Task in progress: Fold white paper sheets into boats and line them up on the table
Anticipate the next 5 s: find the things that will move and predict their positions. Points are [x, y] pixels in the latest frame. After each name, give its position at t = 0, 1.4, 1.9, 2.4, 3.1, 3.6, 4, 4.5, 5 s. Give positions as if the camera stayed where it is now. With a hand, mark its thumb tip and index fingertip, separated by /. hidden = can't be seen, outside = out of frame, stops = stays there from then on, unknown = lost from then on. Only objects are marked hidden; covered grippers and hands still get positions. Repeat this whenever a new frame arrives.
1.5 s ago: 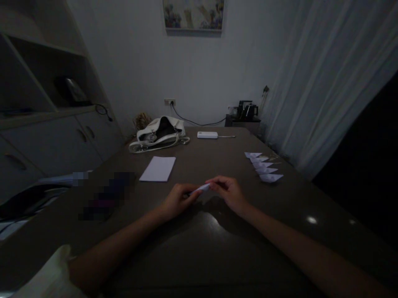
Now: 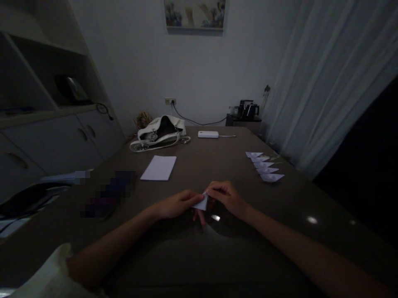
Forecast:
white folded paper boat: [202, 203] [205, 196] [203, 190] [196, 203] [199, 194] [202, 185] [204, 183] [203, 193] [203, 189]
left hand: [207, 196]/[205, 217] [206, 196]/[206, 214] [204, 189]/[201, 208] [201, 186]/[194, 200] [203, 188]/[197, 203] [204, 191]/[196, 209] [204, 192]/[198, 209] [205, 193]/[211, 189] [207, 196]/[207, 190]
right hand: [206, 191]/[206, 200] [206, 188]/[208, 193] [202, 198]/[209, 204] [200, 202]/[207, 208] [204, 194]/[208, 201] [205, 189]/[209, 196] [208, 184]/[211, 192] [204, 191]/[206, 196] [203, 192]/[205, 186]

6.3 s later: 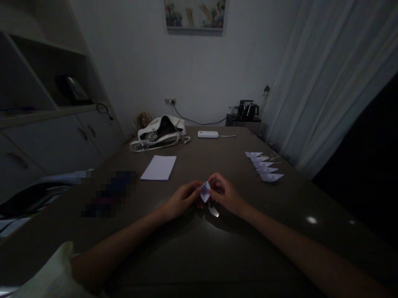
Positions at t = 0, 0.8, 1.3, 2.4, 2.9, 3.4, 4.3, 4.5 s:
white folded paper boat: [205, 192] [203, 189] [202, 190] [202, 194] [200, 199] [204, 191] [202, 199] [202, 199]
left hand: [205, 189]/[209, 188] [202, 187]/[207, 185] [207, 193]/[205, 186] [205, 191]/[199, 195] [206, 196]/[202, 198] [204, 190]/[202, 200] [203, 192]/[197, 204] [203, 192]/[197, 204]
right hand: [207, 191]/[209, 185] [208, 188]/[203, 184] [204, 194]/[207, 189] [202, 201]/[207, 205] [201, 204]/[206, 215] [203, 196]/[207, 209] [202, 200]/[207, 214] [202, 197]/[210, 213]

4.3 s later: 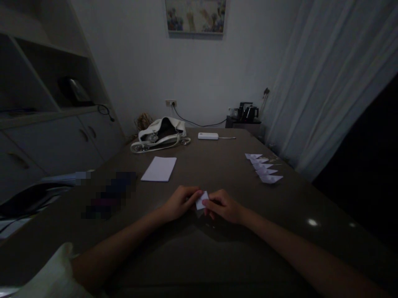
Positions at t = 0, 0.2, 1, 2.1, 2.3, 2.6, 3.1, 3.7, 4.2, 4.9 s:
white folded paper boat: [202, 200] [202, 200] [202, 197] [202, 195] [202, 193] [202, 192] [203, 186] [202, 180] [204, 179] [203, 187]
left hand: [203, 193]/[197, 205] [203, 193]/[197, 205] [202, 192]/[195, 203] [202, 196]/[202, 196] [202, 193]/[199, 196] [200, 188]/[198, 190] [196, 182]/[195, 183] [193, 177]/[189, 178] [192, 177]/[187, 178] [201, 193]/[201, 192]
right hand: [202, 201]/[206, 215] [202, 198]/[210, 214] [203, 196]/[209, 200] [204, 194]/[205, 195] [204, 193]/[206, 194] [207, 187]/[208, 189] [212, 181]/[212, 184] [215, 176]/[216, 180] [218, 174]/[218, 179] [213, 182]/[212, 183]

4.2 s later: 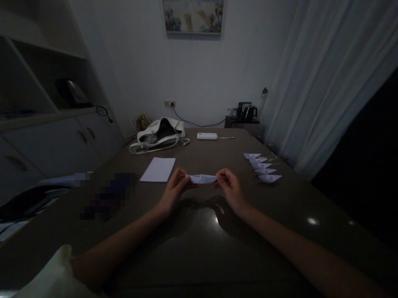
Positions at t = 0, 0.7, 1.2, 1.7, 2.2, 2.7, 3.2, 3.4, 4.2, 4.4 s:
white folded paper boat: [203, 179] [202, 186] [202, 190] [202, 189] [200, 188] [201, 190] [202, 194] [202, 192] [206, 191] [208, 190]
left hand: [191, 176]/[186, 178] [201, 192]/[200, 192] [202, 195]/[196, 195] [203, 194]/[195, 186] [203, 192]/[197, 185] [203, 192]/[200, 189] [204, 191]/[200, 194] [203, 190]/[199, 193] [206, 196]/[201, 201] [207, 198]/[203, 204]
right hand: [217, 174]/[218, 178] [212, 181]/[211, 183] [204, 192]/[207, 194] [204, 190]/[205, 185] [203, 190]/[206, 198] [203, 191]/[208, 198] [207, 184]/[208, 199] [203, 192]/[205, 202] [202, 194]/[203, 206] [204, 194]/[206, 204]

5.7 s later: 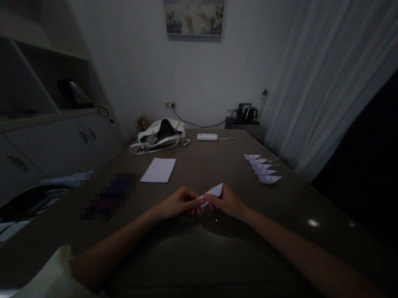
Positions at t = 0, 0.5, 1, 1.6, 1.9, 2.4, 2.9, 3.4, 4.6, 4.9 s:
white folded paper boat: [211, 195] [208, 193] [209, 191] [204, 197] [204, 194] [203, 192] [203, 192] [203, 192] [203, 196] [201, 190]
left hand: [206, 202]/[204, 211] [204, 196]/[202, 209] [203, 193]/[200, 209] [202, 194]/[209, 202] [204, 197]/[207, 200] [204, 197]/[202, 192] [205, 197]/[203, 193] [201, 191]/[201, 194] [202, 194]/[206, 198] [200, 188]/[199, 193]
right hand: [204, 195]/[210, 205] [208, 185]/[211, 201] [217, 176]/[214, 196] [214, 181]/[201, 190] [207, 187]/[201, 187] [203, 192]/[201, 189] [203, 192]/[203, 190] [205, 190]/[202, 190] [205, 194]/[202, 195] [204, 192]/[208, 189]

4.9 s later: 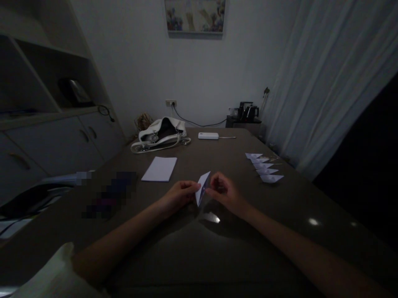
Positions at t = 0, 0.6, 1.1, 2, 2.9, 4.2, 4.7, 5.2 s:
left hand: [201, 187]/[200, 192] [205, 194]/[202, 194] [207, 196]/[197, 196] [205, 189]/[203, 195] [205, 191]/[205, 194] [206, 194]/[203, 197] [207, 197]/[203, 199] [209, 199]/[205, 197]
right hand: [205, 191]/[209, 188] [207, 191]/[207, 192] [206, 194]/[207, 195] [206, 188]/[208, 192] [206, 189]/[206, 190] [207, 195]/[203, 193] [207, 196]/[203, 196] [206, 196]/[203, 197]

